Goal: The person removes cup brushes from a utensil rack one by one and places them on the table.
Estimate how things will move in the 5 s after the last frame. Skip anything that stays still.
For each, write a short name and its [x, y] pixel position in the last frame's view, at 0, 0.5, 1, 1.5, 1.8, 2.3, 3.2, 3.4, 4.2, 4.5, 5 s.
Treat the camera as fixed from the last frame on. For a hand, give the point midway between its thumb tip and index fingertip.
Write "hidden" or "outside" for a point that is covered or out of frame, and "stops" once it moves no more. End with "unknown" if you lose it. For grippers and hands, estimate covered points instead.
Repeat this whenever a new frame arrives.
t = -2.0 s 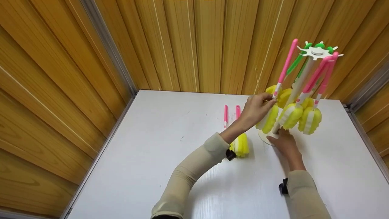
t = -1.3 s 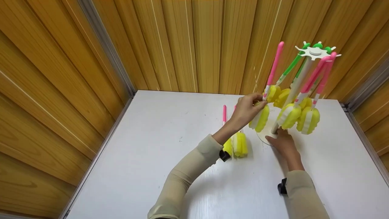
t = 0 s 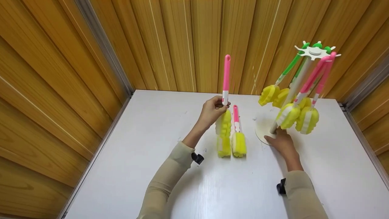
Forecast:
pink-handled yellow sponge cup brush: [226, 99] [215, 109] [208, 117] [208, 123] [209, 124] [212, 127] [209, 130] [211, 129] [212, 129] [213, 130] [211, 127]
left hand: [231, 106] [220, 112] [214, 121] [213, 126] stops

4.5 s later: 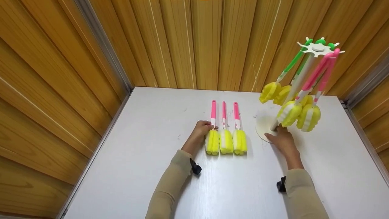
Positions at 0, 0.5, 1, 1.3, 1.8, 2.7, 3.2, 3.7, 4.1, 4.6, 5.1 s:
left hand: [215, 128] [214, 126] [216, 125] [216, 125] [216, 124] [216, 126] [216, 126] [215, 126] [216, 126] [216, 124] [236, 118]

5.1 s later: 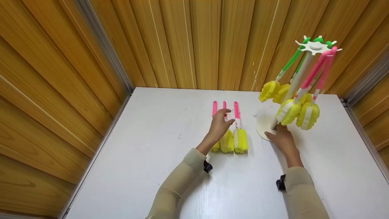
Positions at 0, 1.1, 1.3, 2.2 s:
left hand: [236, 117] [297, 104] [301, 99] [305, 95]

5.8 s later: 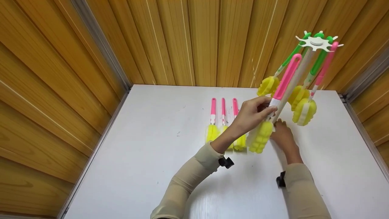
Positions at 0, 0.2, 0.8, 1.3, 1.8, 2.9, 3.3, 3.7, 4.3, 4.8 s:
pink-handled yellow sponge cup brush: [274, 105] [264, 107] [249, 112] [234, 111] [211, 116] [198, 116] [201, 119] [197, 117] [202, 120] [202, 120]
left hand: [280, 108] [270, 109] [255, 114] [239, 113] [216, 115] [203, 112] [204, 114] [201, 113] [205, 115] [205, 116]

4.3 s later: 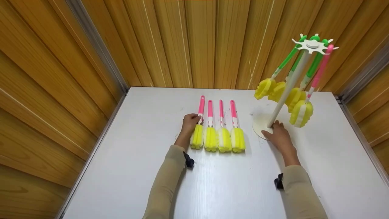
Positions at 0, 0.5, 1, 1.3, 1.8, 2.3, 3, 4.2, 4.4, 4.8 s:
left hand: [203, 117] [203, 118] [202, 117] [199, 115] [214, 113] [261, 127] [277, 137] [272, 132] stops
right hand: [271, 128] [270, 129] [270, 128] [271, 128] [275, 132] [286, 139] [299, 140] [308, 136] [307, 135] [305, 134]

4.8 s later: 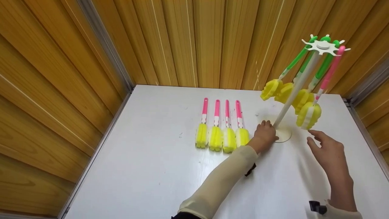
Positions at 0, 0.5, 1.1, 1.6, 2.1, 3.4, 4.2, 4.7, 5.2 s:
pink-handled yellow sponge cup brush: [320, 91] [320, 91] [320, 91] [320, 91] [320, 90] [325, 90] [334, 93] [338, 97] [334, 104]
right hand: [312, 137] [319, 137] [331, 119] [325, 99] [323, 94] [330, 93] [338, 95] [343, 98] [338, 104]

